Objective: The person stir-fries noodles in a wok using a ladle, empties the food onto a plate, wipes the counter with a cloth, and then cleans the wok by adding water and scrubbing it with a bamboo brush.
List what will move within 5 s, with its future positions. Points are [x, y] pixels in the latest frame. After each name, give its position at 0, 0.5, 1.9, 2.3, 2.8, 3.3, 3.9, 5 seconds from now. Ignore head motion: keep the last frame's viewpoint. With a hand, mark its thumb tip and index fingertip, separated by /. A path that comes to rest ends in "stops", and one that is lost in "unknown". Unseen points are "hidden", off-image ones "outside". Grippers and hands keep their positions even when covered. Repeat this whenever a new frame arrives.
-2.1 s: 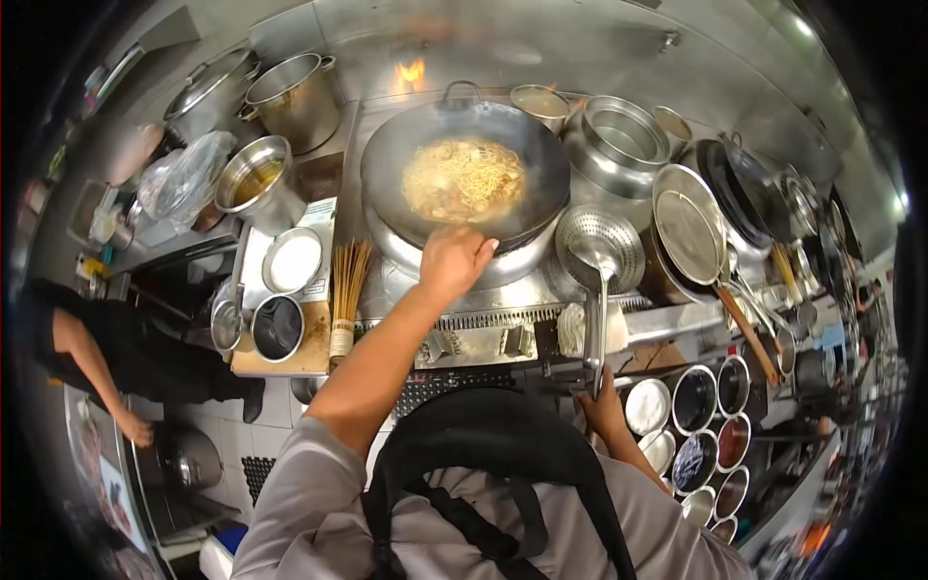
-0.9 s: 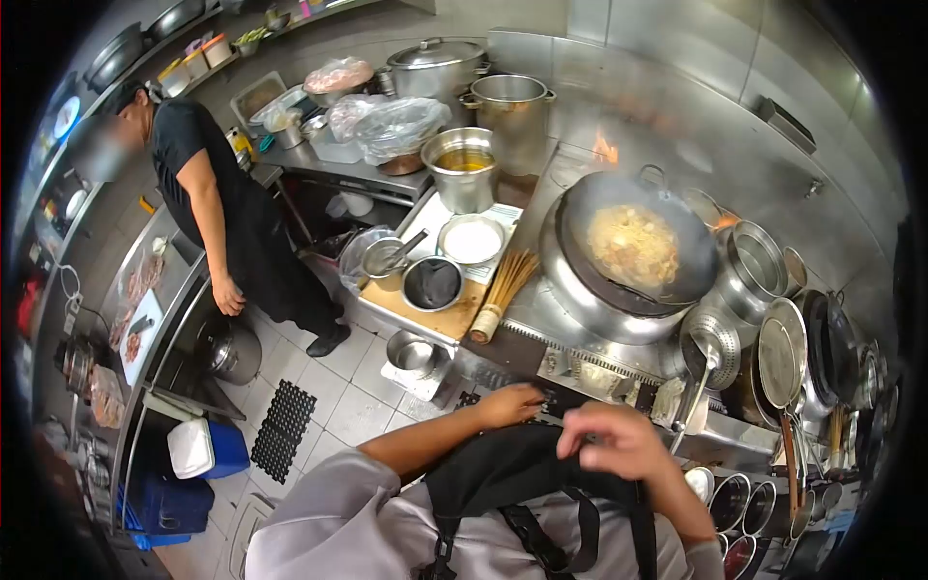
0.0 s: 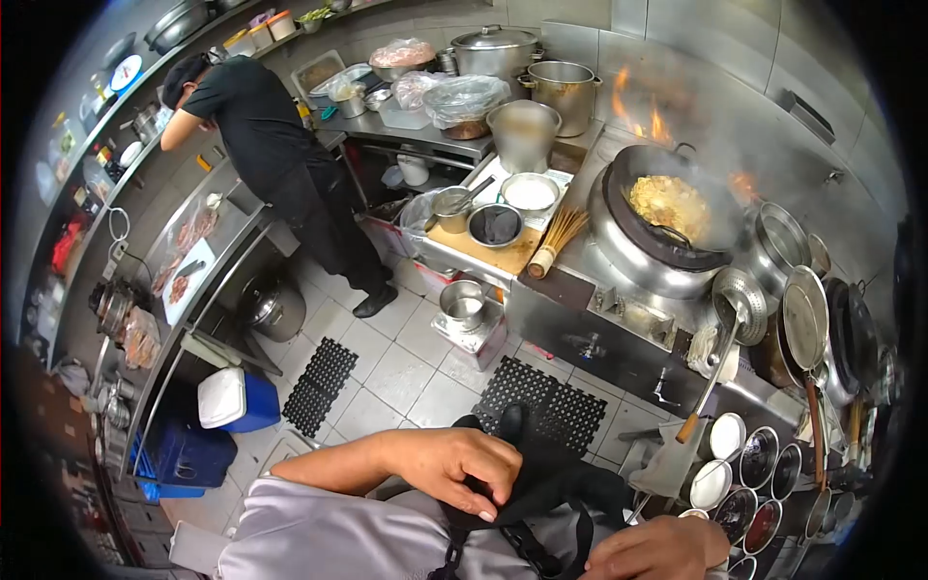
long steel ladle with wooden handle: [716, 370] [716, 370] [716, 370] [716, 370] [737, 359] [732, 244] [700, 223] [720, 243]
dark grey cloth: [494, 226] [494, 226] [494, 226] [494, 226] [494, 228] [502, 211] [554, 300] [654, 241]
left hand: [493, 517]/[494, 502] [444, 557]/[452, 548] [480, 383]/[497, 367] [510, 327]/[509, 321] [520, 223]/[492, 200] [508, 210]/[494, 188] [554, 274]/[574, 281] [660, 220]/[662, 227]
right hand: outside outside [552, 435]/[553, 429] [704, 378]/[713, 364] [700, 413]/[720, 398] [720, 263]/[732, 251] [724, 245]/[722, 233] [738, 274]/[738, 265]

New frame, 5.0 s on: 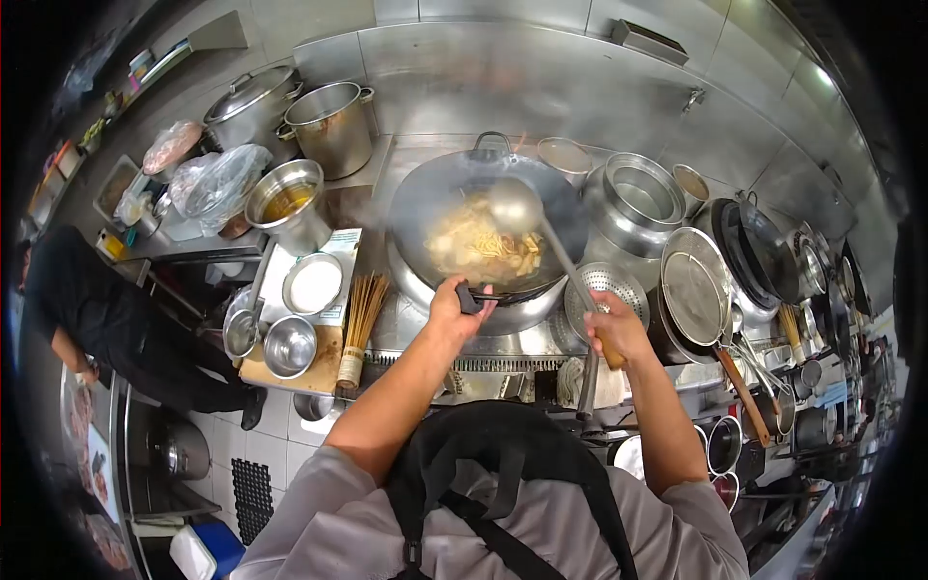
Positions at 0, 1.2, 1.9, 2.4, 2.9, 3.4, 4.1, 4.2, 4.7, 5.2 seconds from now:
large black wok: [487, 223] [480, 264] [485, 231] [486, 232] [484, 225] stops
long steel ladle with wooden handle: [558, 254] [539, 293] [534, 322] [534, 317] [529, 313] [568, 227] [558, 214] [539, 220] [571, 228] [577, 260]
dark grey cloth: [467, 297] [438, 379] [455, 311] [454, 313] [454, 300] [379, 422] [373, 430] [378, 421] [367, 424] [362, 426]
stir-fried noodles: [484, 241] [494, 183] [482, 237] [484, 233] [475, 232] [478, 238] [478, 238] [478, 238] [478, 238] [467, 243]
left hand: [463, 274]/[471, 278] [442, 352]/[443, 349] [457, 288]/[457, 291] [458, 290]/[458, 293] [456, 283]/[458, 286] [365, 401]/[392, 408] [357, 411]/[387, 413] [363, 402]/[395, 405] [351, 412]/[378, 407] [348, 409]/[375, 407]
right hand: [587, 318]/[587, 296] [583, 397]/[583, 357] [592, 413]/[586, 373] [593, 414]/[588, 373] [548, 420]/[560, 388] [571, 287]/[580, 261] [584, 280]/[583, 248] [561, 277]/[560, 244] [589, 309]/[595, 277] [630, 366]/[629, 322]

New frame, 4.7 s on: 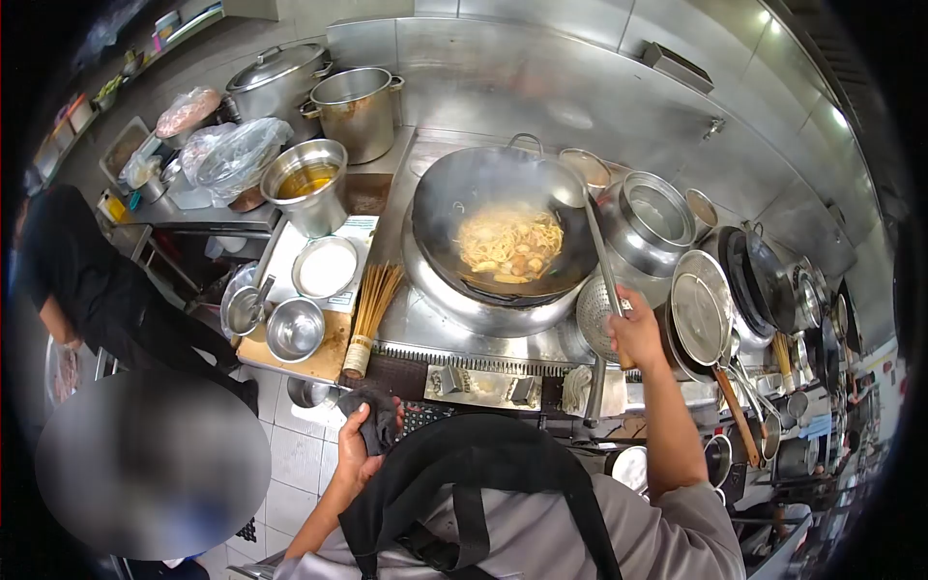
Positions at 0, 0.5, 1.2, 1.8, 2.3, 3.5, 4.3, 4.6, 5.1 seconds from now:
large black wok: [506, 223] [506, 223] [506, 223] [506, 223] [511, 225] [506, 253] [508, 226] stops
long steel ladle with wooden handle: [596, 239] [602, 271] [610, 304] [579, 263] [543, 288] [562, 312] [582, 291] [584, 276] [568, 245]
dark grey cloth: [376, 416] [371, 417] [390, 407] [414, 379] [470, 290] [463, 362] [474, 301] [408, 393] [371, 397]
stir-fried noodles: [509, 242] [505, 242] [514, 230] [509, 239] [523, 240] [522, 215] [505, 228] stops
left hand: [362, 402]/[389, 400] [360, 399]/[387, 399] [389, 391]/[401, 388] [394, 348]/[426, 359] [478, 274]/[483, 277] [469, 335]/[468, 338] [476, 285]/[479, 289] [403, 373]/[420, 384] [359, 374]/[391, 389]
right hand: [608, 318]/[615, 288] [644, 375]/[646, 334] [674, 398]/[668, 354] [596, 322]/[598, 303] [599, 356]/[593, 322] [610, 407]/[607, 372] [628, 368]/[626, 332] [572, 339]/[586, 315] [571, 291]/[578, 276]

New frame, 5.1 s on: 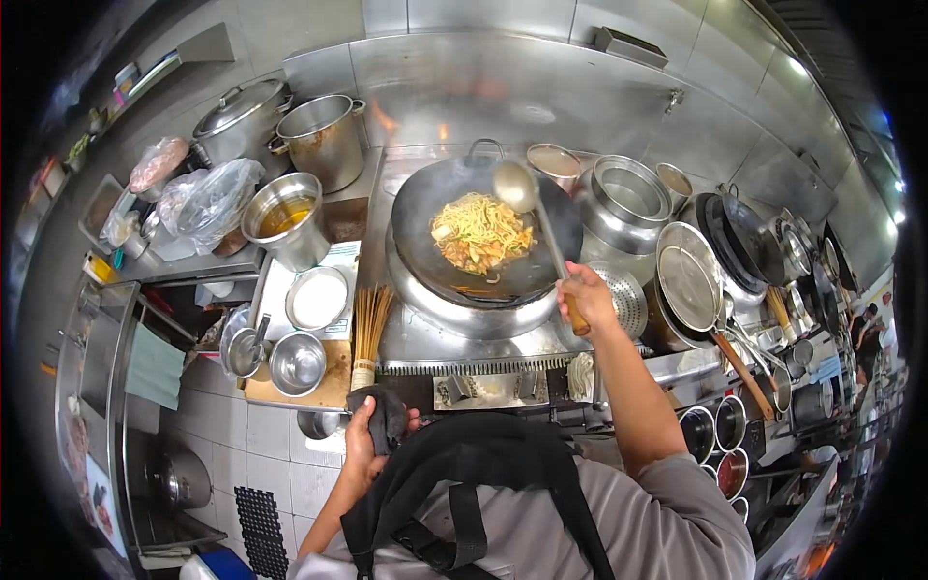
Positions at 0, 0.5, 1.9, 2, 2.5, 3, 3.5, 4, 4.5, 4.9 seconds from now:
long steel ladle with wooden handle: [548, 239] [540, 245] [604, 386] stops
dark grey cloth: [383, 416] [375, 421] [441, 568] [436, 575] outside outside outside outside outside outside
left hand: [368, 397]/[401, 406] [363, 401]/[393, 410] [431, 556]/[452, 559] [431, 562]/[451, 566] outside outside outside outside outside outside
right hand: [558, 283]/[563, 267] [597, 321]/[587, 287] [548, 534]/[545, 527] [552, 541]/[550, 534] [562, 544]/[567, 533] [535, 576]/[537, 569] [511, 567]/[512, 557] [557, 569]/[557, 560] [560, 571]/[560, 564] outside

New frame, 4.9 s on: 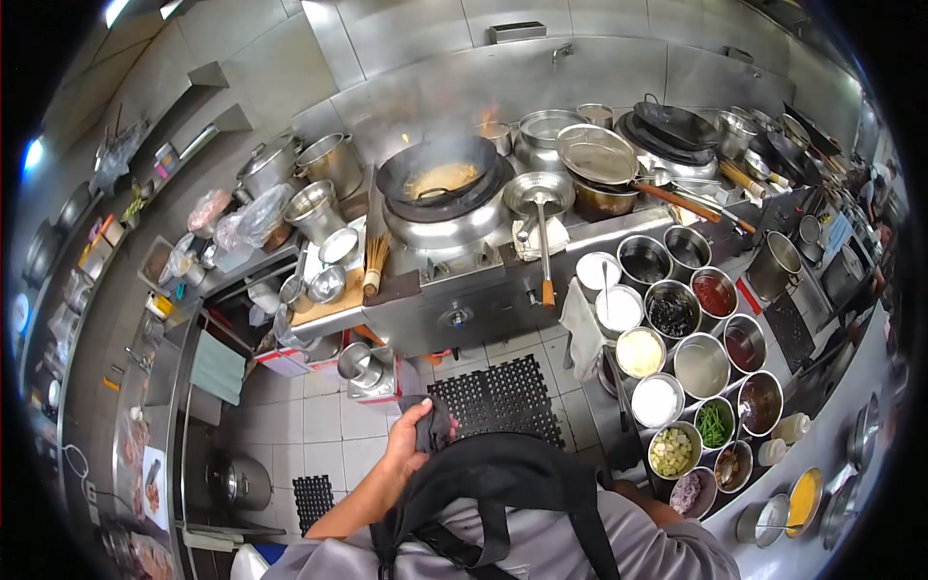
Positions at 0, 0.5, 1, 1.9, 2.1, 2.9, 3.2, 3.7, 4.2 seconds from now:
long steel ladle with wooden handle: [544, 244] [544, 244] [544, 244] [544, 244] [544, 244] [471, 168] [458, 164] [458, 184] [460, 181]
dark grey cloth: [429, 423] [431, 424] [402, 392] [384, 272] [389, 268] [427, 206] [427, 205] [426, 203] [419, 211]
stir-fried noodles: [441, 180] [441, 180] [441, 180] [441, 180] [441, 180] [441, 180] [439, 179] [435, 176] [433, 160]
left hand: [425, 400]/[447, 413] [425, 404]/[444, 414] [397, 374]/[414, 386] [381, 255]/[397, 267] [382, 252]/[400, 264] [423, 192]/[427, 197] [425, 193]/[427, 197] [424, 193]/[426, 195] [417, 199]/[418, 202]
right hand: [601, 488]/[603, 486] [576, 472]/[574, 473] [542, 320]/[544, 315] [553, 233]/[555, 216] [550, 246]/[563, 225] [476, 178]/[480, 174] [464, 172]/[466, 167] [493, 195]/[487, 186] [488, 194]/[481, 184]

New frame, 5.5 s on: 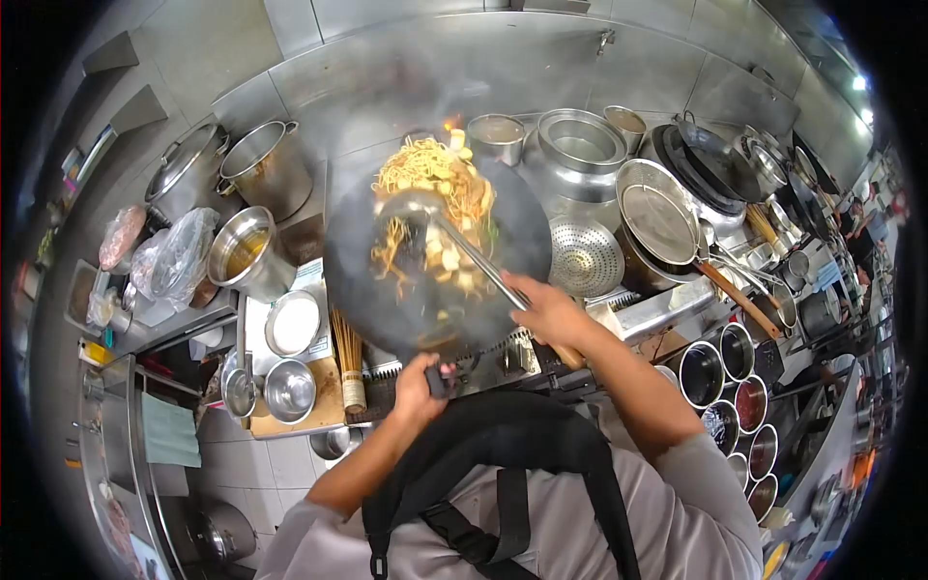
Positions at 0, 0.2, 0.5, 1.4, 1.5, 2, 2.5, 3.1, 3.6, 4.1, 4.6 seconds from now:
large black wok: [438, 249] [435, 224] [442, 253] [433, 211] [431, 211] [431, 208] [437, 220] stops
long steel ladle with wooden handle: [474, 257] [503, 293] [497, 263] [527, 257] [530, 217] [473, 205] [510, 293] [505, 280] [499, 274] [507, 300] [513, 291]
dark grey cloth: [438, 380] [427, 313] [440, 382] [422, 300] [426, 353] [425, 290] [435, 301] [431, 299] [428, 303] [425, 289] [429, 294]
stir-fried noodles: [432, 196] [444, 226] [440, 188] [430, 221] [430, 221] [430, 221] [448, 226] [443, 222] [437, 228] [434, 219] [441, 227]
left hand: [436, 354]/[435, 349] [422, 292]/[424, 294] [437, 355]/[437, 349] [411, 283]/[419, 287] [402, 331]/[422, 336] [396, 270]/[419, 268] [435, 281]/[436, 283] [430, 276]/[430, 280] [427, 281]/[428, 284] [415, 266]/[423, 268] [427, 273]/[436, 277]
right hand: [518, 318]/[507, 278] [575, 361]/[556, 320] [546, 334]/[537, 296] [547, 329]/[551, 297] [532, 273]/[540, 245] [485, 236]/[487, 218] [580, 355]/[562, 320] [552, 337]/[543, 301] [543, 335]/[534, 303] [543, 380]/[544, 347] [568, 354]/[558, 317]

